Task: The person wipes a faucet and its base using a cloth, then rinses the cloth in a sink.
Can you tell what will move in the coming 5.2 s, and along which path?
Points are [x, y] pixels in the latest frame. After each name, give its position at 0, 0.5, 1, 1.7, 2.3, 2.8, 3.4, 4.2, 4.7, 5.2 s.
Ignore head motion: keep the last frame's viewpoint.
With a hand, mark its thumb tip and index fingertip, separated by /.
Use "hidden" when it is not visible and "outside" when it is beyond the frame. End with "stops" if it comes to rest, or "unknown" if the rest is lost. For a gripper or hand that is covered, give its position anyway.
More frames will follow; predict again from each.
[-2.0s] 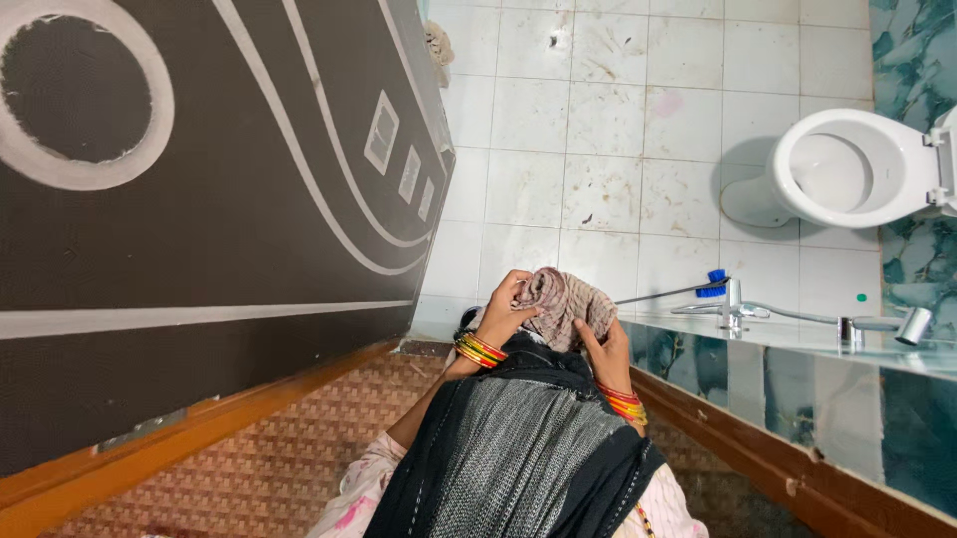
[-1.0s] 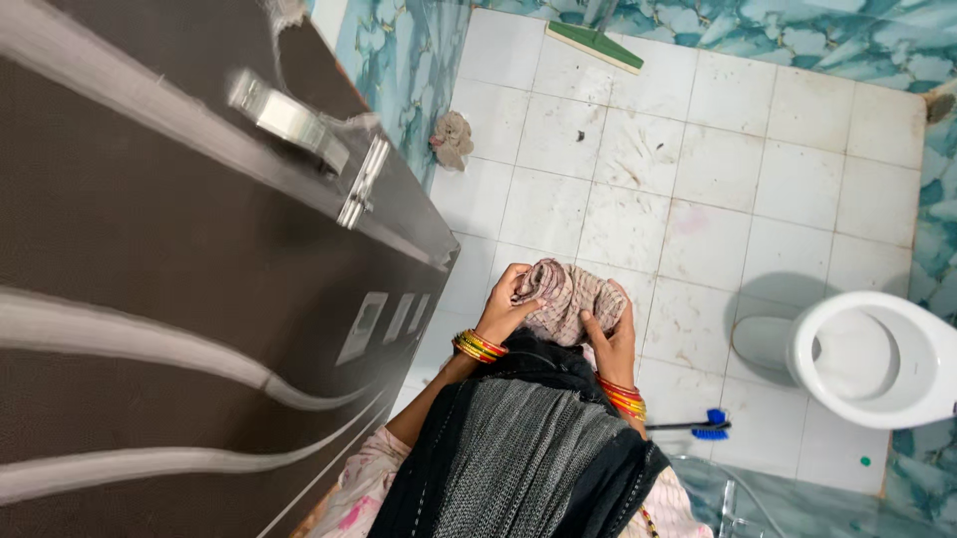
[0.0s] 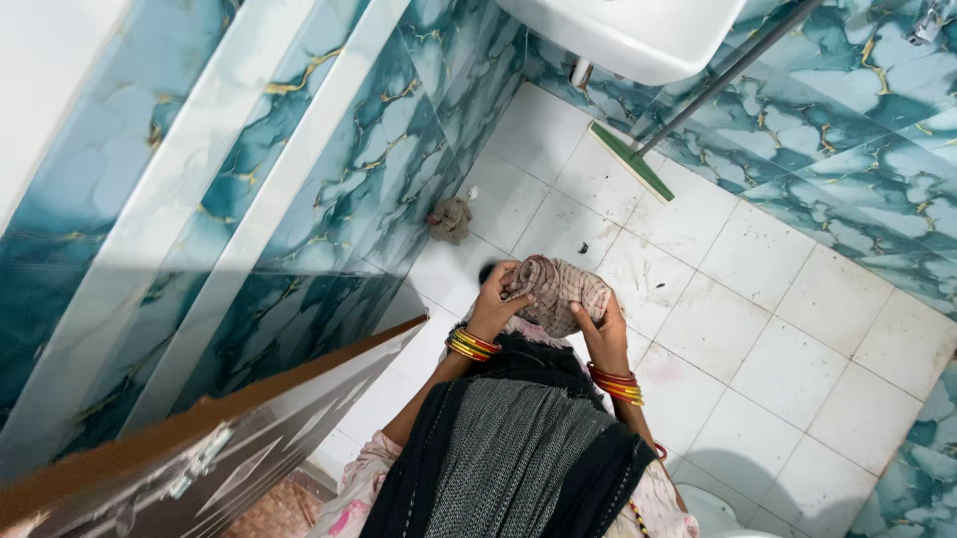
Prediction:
beige checked cloth: [558, 291] [569, 124] outside outside outside outside outside outside outside outside
left hand: [534, 298]/[525, 269] [549, 124]/[539, 97] outside outside outside outside outside outside outside outside
right hand: [575, 305]/[584, 285] [586, 136]/[599, 120] outside outside outside outside outside outside outside outside

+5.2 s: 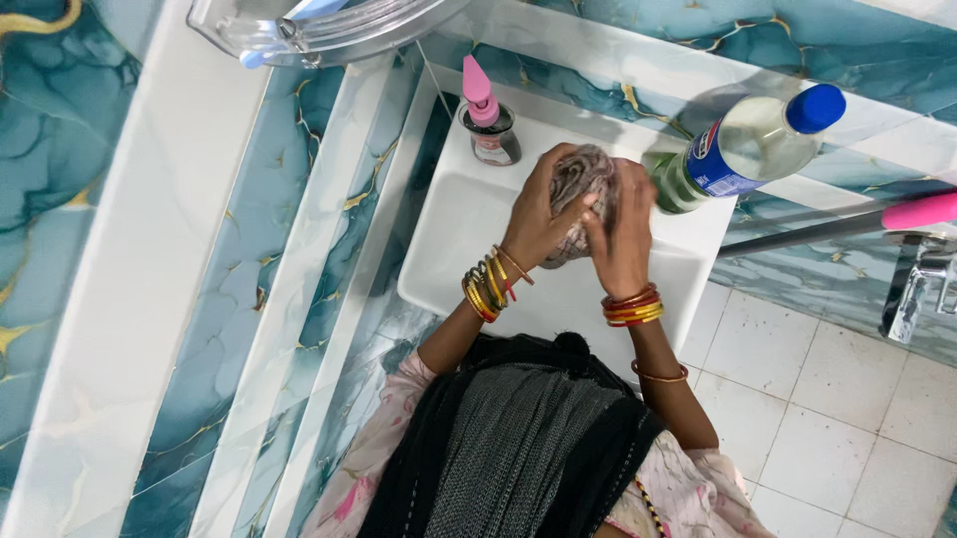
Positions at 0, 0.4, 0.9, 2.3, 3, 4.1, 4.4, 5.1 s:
beige checked cloth: [583, 194] [587, 169] [574, 202] [603, 178] [601, 182] [594, 169] [599, 170] [609, 217]
left hand: [593, 196]/[576, 149] [584, 133]/[587, 99] [559, 191]/[564, 153] [596, 170]/[600, 123] [613, 147]/[614, 129] [592, 179]/[576, 133] [603, 171]/[579, 124] [611, 210]/[616, 200]
right hand: [596, 207]/[628, 167] [590, 141]/[598, 124] [583, 185]/[593, 150] [612, 125]/[596, 119] [623, 171]/[595, 151] [620, 133]/[590, 139] [606, 159]/[598, 136] [588, 256]/[592, 237]

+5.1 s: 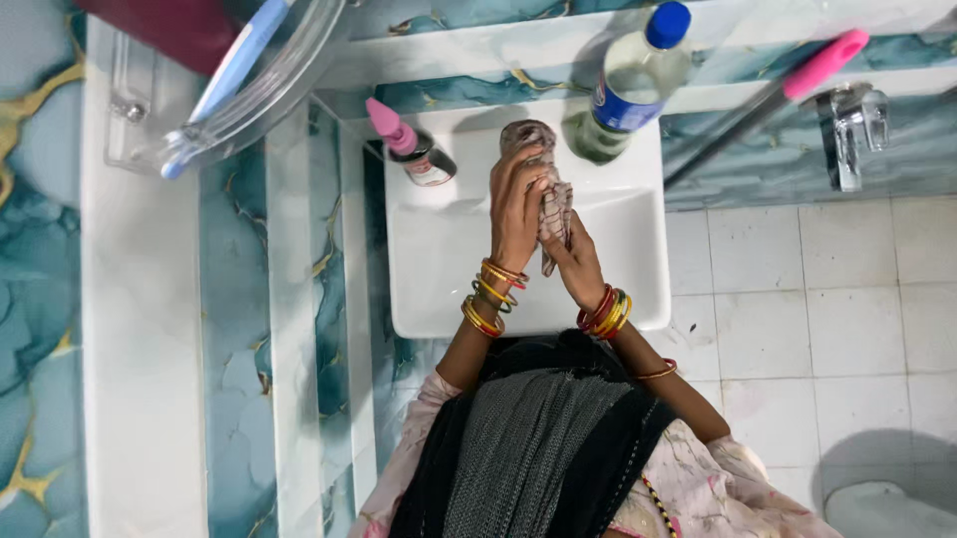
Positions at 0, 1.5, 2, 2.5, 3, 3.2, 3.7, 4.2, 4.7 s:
beige checked cloth: [547, 187] [951, 189] [915, 116] [896, 123] [889, 109] [892, 126] [897, 124] [891, 110] [888, 102]
left hand: [544, 179]/[545, 168] [935, 210]/[936, 181] [882, 113]/[918, 74] [871, 130]/[891, 98] [874, 112]/[882, 84] [881, 129]/[885, 103] [883, 132]/[887, 106] [883, 109]/[882, 87] [890, 91]/[888, 67]
right hand: [546, 228]/[543, 211] [938, 238]/outside [908, 147]/[933, 106] [904, 155]/[927, 109] [899, 142]/[915, 109] [901, 157]/[922, 113] [913, 158]/[935, 106] [899, 139]/[917, 100] [898, 120]/[914, 86]

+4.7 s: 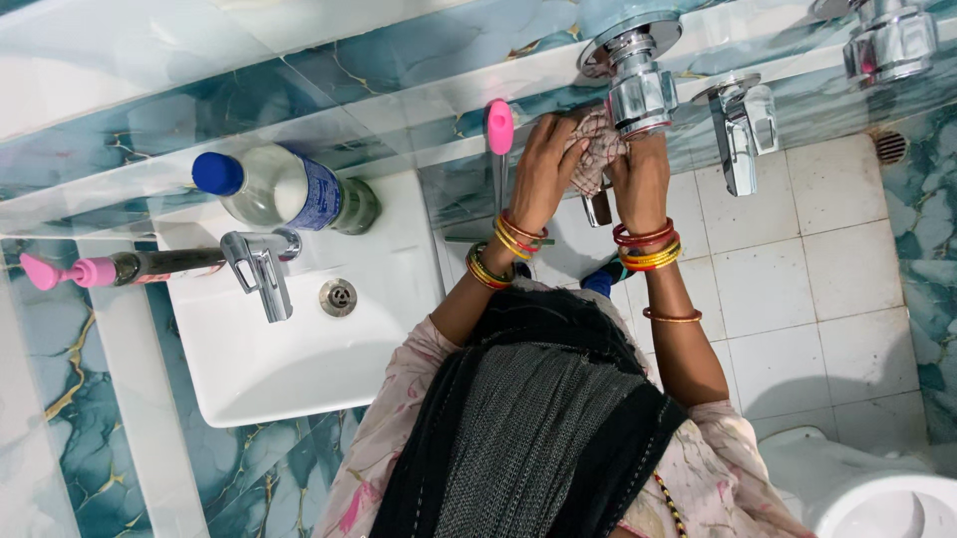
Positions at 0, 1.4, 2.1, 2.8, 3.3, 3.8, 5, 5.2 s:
beige checked cloth: [595, 149] [590, 200] [593, 199] [598, 211] [601, 211] [671, 236] [755, 171] [757, 172]
left hand: [584, 144]/[577, 121] [585, 195]/[574, 171] [585, 196]/[574, 173] [587, 212]/[576, 190] [594, 213]/[579, 194] [654, 255]/[644, 230] [730, 170]/[726, 147] [731, 175]/[726, 152]
right hand: [618, 160]/[621, 127] [628, 191]/[615, 154] [630, 195]/[616, 159] [633, 215]/[618, 180] [637, 218]/[622, 178] [709, 250]/[708, 209] [797, 154]/[789, 129] [799, 157]/[793, 132]

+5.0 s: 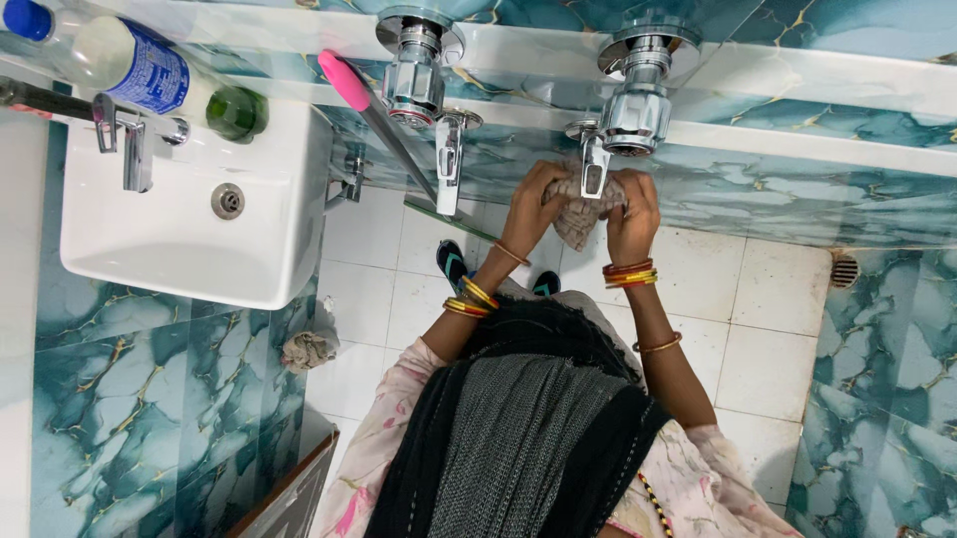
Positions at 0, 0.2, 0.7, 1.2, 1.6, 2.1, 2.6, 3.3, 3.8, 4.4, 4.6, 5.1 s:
beige checked cloth: [582, 205] [582, 206] [583, 200] [582, 198] [593, 220] [599, 171] [597, 170] [596, 185] [600, 159] [594, 157] [605, 159] [624, 207]
left hand: [567, 198]/[565, 174] [566, 203]/[564, 179] [569, 193]/[567, 170] [571, 192]/[567, 170] [568, 234]/[571, 206] [579, 162]/[574, 144] [581, 153]/[575, 133] [581, 179]/[573, 161] [591, 133]/[585, 122] [579, 130]/[579, 117] [601, 136]/[592, 116] [585, 216]/[590, 179]
right hand: [620, 202]/[611, 174] [619, 206]/[611, 178] [625, 200]/[616, 171] [622, 200]/[615, 172] [629, 233]/[625, 208] [638, 187]/[635, 156] [640, 172]/[635, 145] [635, 202]/[629, 162] [636, 159]/[639, 137] [636, 155]/[632, 128] [621, 171]/[627, 131] [662, 230]/[678, 197]

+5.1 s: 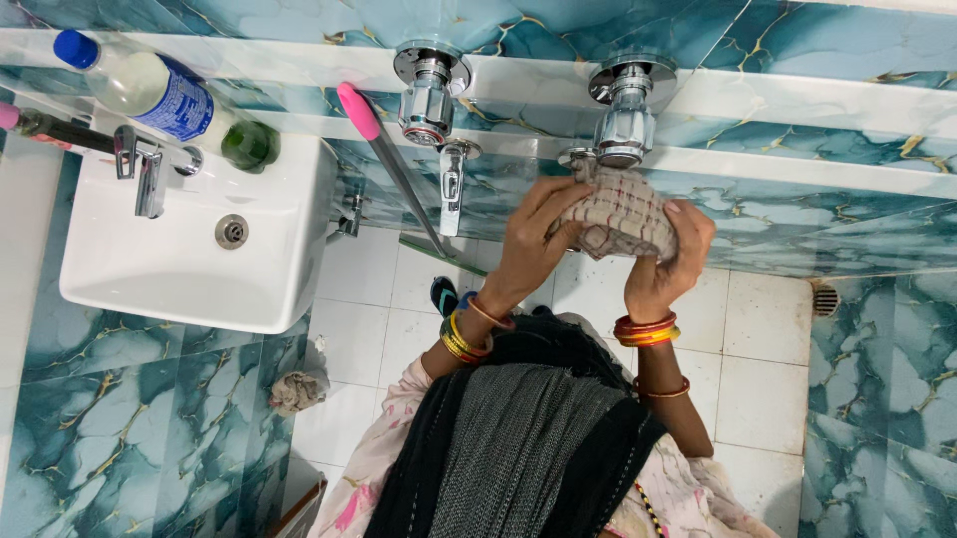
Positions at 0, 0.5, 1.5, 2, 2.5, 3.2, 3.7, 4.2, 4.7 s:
beige checked cloth: [618, 212] [642, 113] [641, 116] [641, 118] [513, 173] [430, 91] [428, 87] [436, 82] [416, 83]
left hand: [583, 221]/[586, 185] [623, 102]/[621, 64] [632, 113]/[624, 93] [644, 108]/[630, 89] [501, 186]/[488, 159] [437, 127]/[412, 69] [428, 115]/[407, 59] [432, 108]/[410, 54] [420, 102]/[401, 64]
right hand: [653, 235]/[665, 201] [667, 139]/[678, 89] [653, 149]/[676, 97] [638, 167]/[665, 128] [530, 209]/[571, 167] [472, 130]/[459, 86] [468, 109]/[452, 71] [474, 84]/[474, 67] [462, 85]/[448, 55]

